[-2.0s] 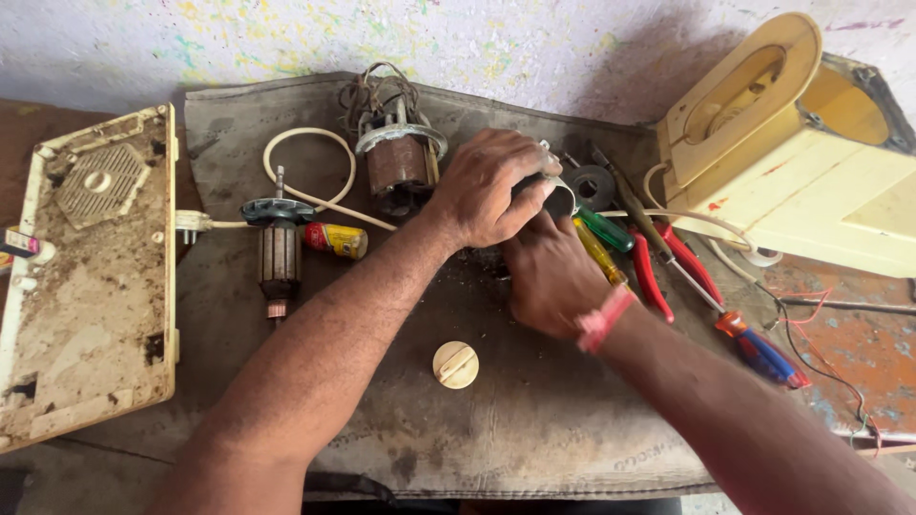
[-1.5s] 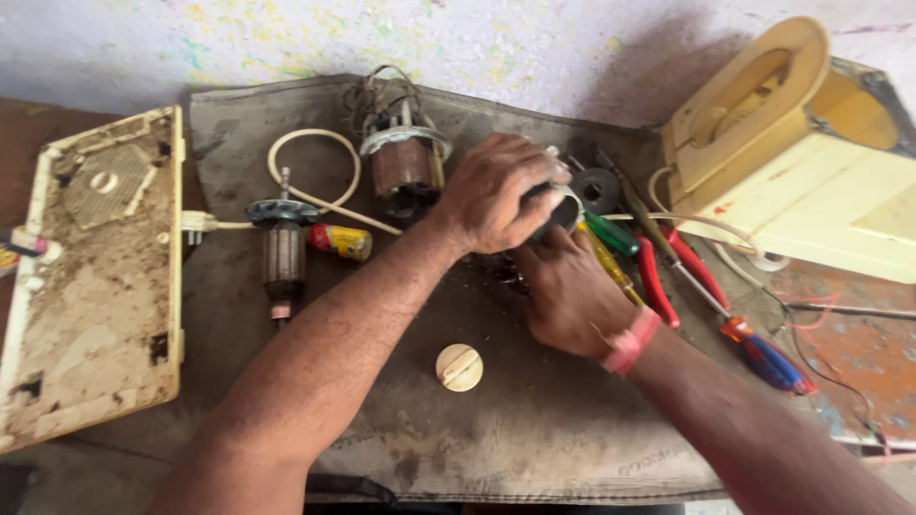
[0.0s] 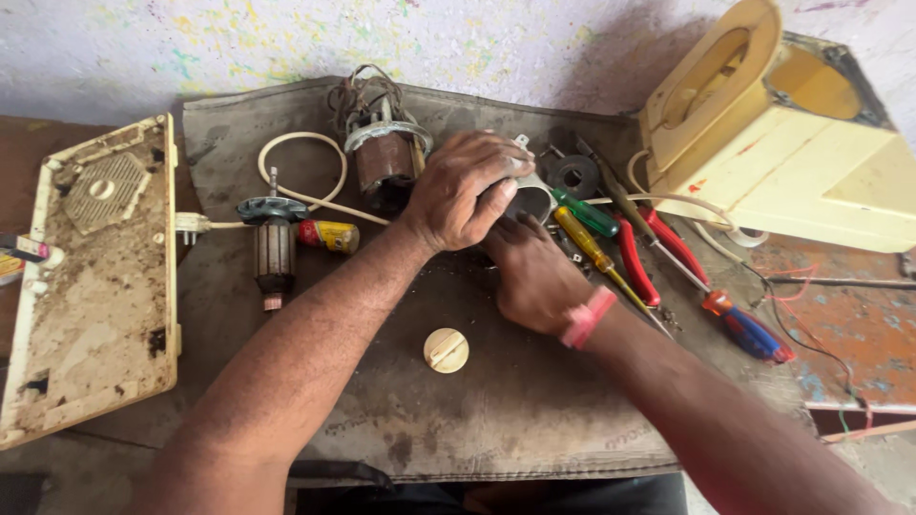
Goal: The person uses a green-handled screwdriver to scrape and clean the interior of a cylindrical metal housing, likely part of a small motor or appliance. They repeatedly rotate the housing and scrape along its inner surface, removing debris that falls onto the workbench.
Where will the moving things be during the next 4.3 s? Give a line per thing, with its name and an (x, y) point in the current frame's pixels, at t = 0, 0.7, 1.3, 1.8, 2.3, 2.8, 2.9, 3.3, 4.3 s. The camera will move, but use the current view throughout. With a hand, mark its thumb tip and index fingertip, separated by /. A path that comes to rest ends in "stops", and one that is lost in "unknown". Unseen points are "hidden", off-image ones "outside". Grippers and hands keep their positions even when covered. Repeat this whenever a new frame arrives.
right hand: (502, 286)/(476, 234) (503, 281)/(482, 234) (494, 258)/(492, 237) (493, 257)/(491, 232) (493, 253)/(489, 233) (493, 258)/(486, 224) (497, 276)/(480, 225) (498, 267)/(504, 255) (497, 271)/(472, 221)

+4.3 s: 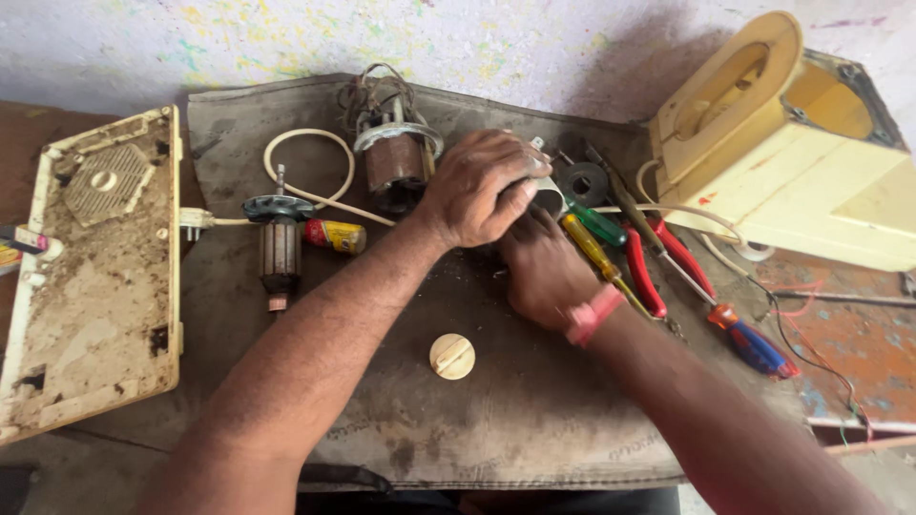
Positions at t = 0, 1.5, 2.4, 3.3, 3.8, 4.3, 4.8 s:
grey cylindrical metal motor housing: (531, 187) (534, 191) (547, 203) (559, 179) (556, 161) (536, 189) (539, 197)
small piece of sandpaper: hidden hidden (658, 228) (636, 217) (647, 218) (625, 214) (587, 231)
left hand: (534, 184)/(540, 173) (535, 186)/(543, 172) (560, 204)/(546, 128) (535, 239)/(567, 136) (554, 218)/(510, 100) (531, 216)/(477, 134) (579, 166)/(551, 155)
right hand: (512, 275)/(489, 225) (516, 288)/(498, 237) (672, 232)/(671, 226) (656, 222)/(660, 222) (666, 218)/(671, 217) (629, 221)/(646, 203) (583, 245)/(579, 230)

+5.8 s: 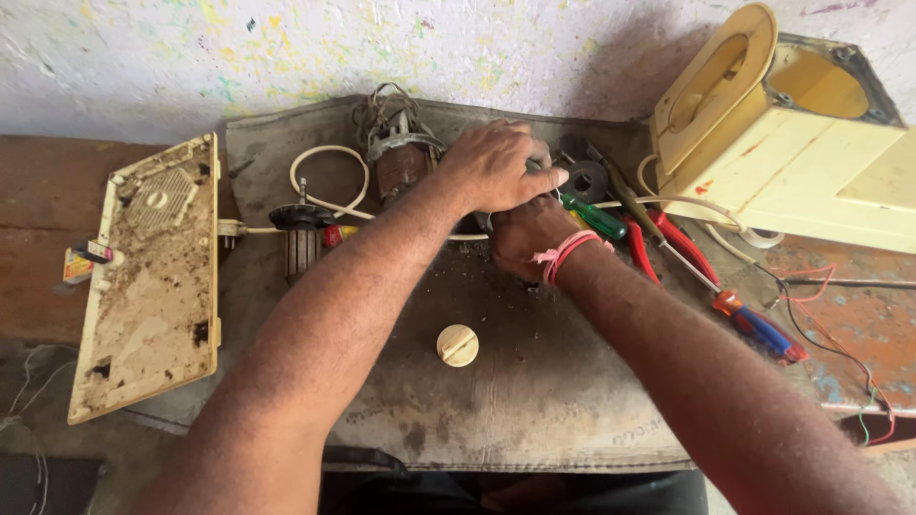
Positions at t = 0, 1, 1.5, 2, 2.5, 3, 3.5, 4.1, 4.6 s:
right hand: (503, 239)/(507, 227) (450, 249)/(493, 221) (445, 251)/(483, 208) (444, 252)/(491, 207) (446, 248)/(477, 190) (454, 250)/(505, 233) (456, 251)/(509, 236) (454, 255)/(504, 232) (456, 254)/(503, 229)

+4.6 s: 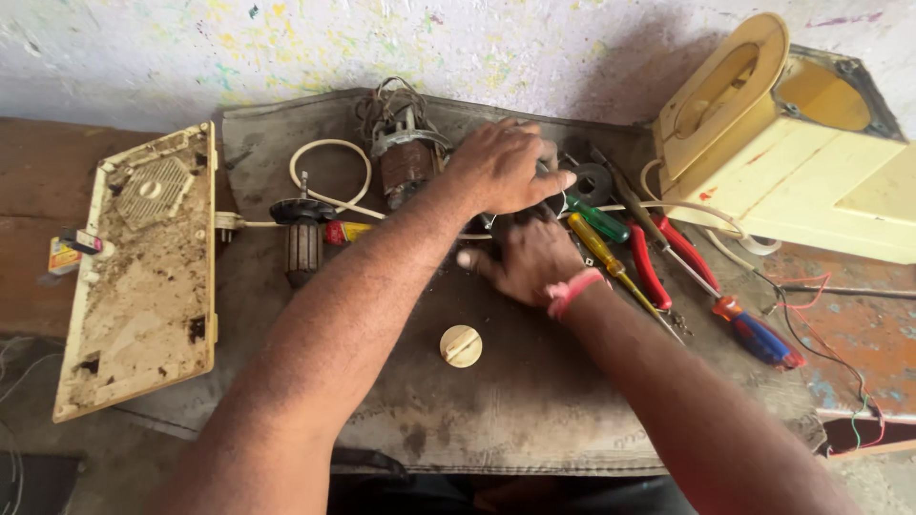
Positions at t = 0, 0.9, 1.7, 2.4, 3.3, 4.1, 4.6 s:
grey cylindrical metal motor housing: (530, 190) (533, 190) (528, 175) (534, 171) (522, 168) stops
small piece of sandpaper: hidden hidden hidden (585, 185) (547, 188) (516, 213) (510, 208)
left hand: (572, 184)/(545, 165) (568, 185)/(541, 173) (551, 197)/(535, 135) (515, 124)/(522, 116) (536, 160)/(530, 126) (543, 160)/(529, 130) (534, 155)/(519, 135)
right hand: (463, 255)/(508, 231) (467, 251)/(515, 237) (524, 255)/(513, 227) (609, 183)/(615, 184) (546, 222)/(547, 211) (516, 236)/(512, 219) (517, 227)/(516, 225)

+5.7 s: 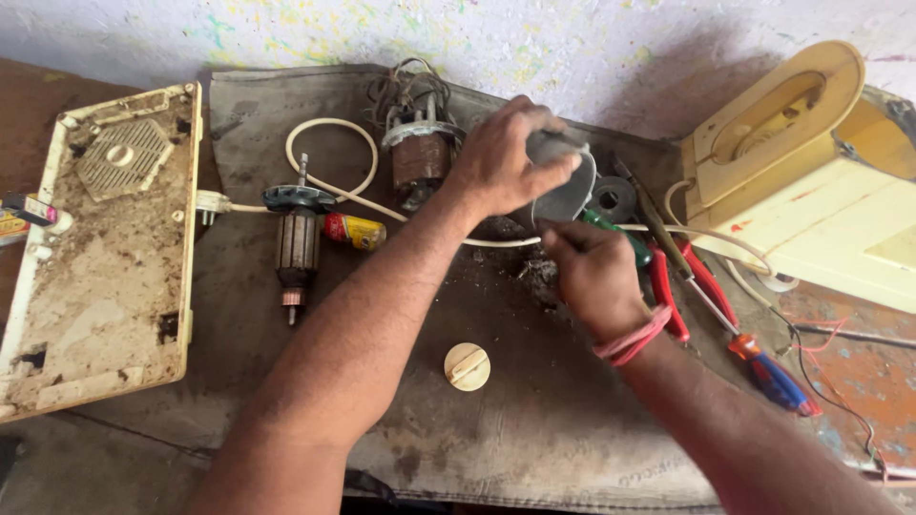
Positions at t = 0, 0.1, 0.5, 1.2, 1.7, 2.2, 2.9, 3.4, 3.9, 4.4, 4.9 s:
small piece of sandpaper: (545, 226) (540, 223) (554, 222) (548, 222) (552, 225) (580, 181) (550, 230) (584, 186) (581, 171) (565, 220) (543, 229)
right hand: (549, 245)/(549, 226) (557, 246)/(555, 231) (565, 237)/(550, 212) (548, 239)/(540, 233) (558, 236)/(549, 218) (604, 235)/(573, 197) (558, 247)/(545, 212) (617, 225)/(587, 205) (620, 236)/(580, 205) (601, 236)/(571, 205) (555, 245)/(547, 238)

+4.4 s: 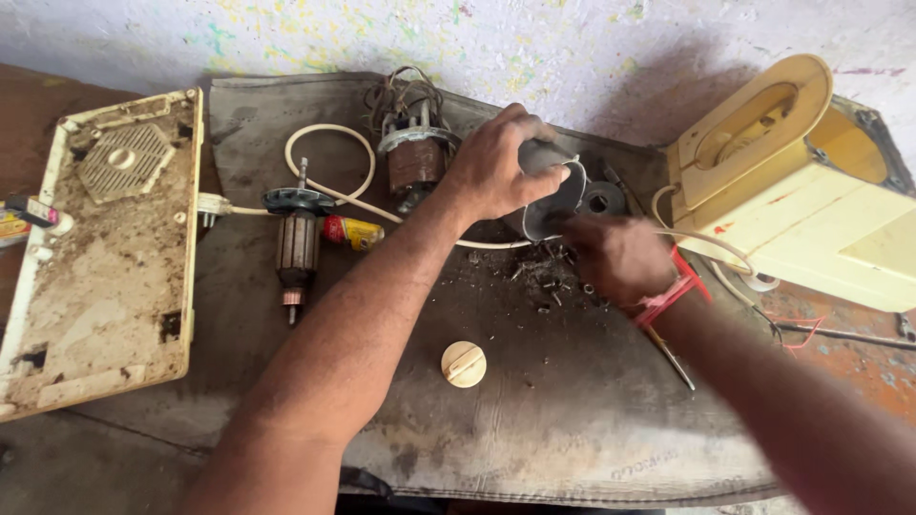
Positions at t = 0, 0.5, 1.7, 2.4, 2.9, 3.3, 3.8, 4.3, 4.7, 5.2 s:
small piece of sandpaper: (557, 223) (536, 232) (538, 234) (549, 233) (538, 237) (555, 225) (577, 188) (577, 187) (540, 236) (540, 237)
right hand: (592, 238)/(563, 208) (548, 248)/(540, 241) (552, 260)/(547, 238) (576, 241)/(556, 222) (548, 255)/(546, 246) (551, 256)/(551, 226) (599, 252)/(582, 210) (608, 233)/(585, 208) (549, 251)/(545, 239) (556, 255)/(550, 237)

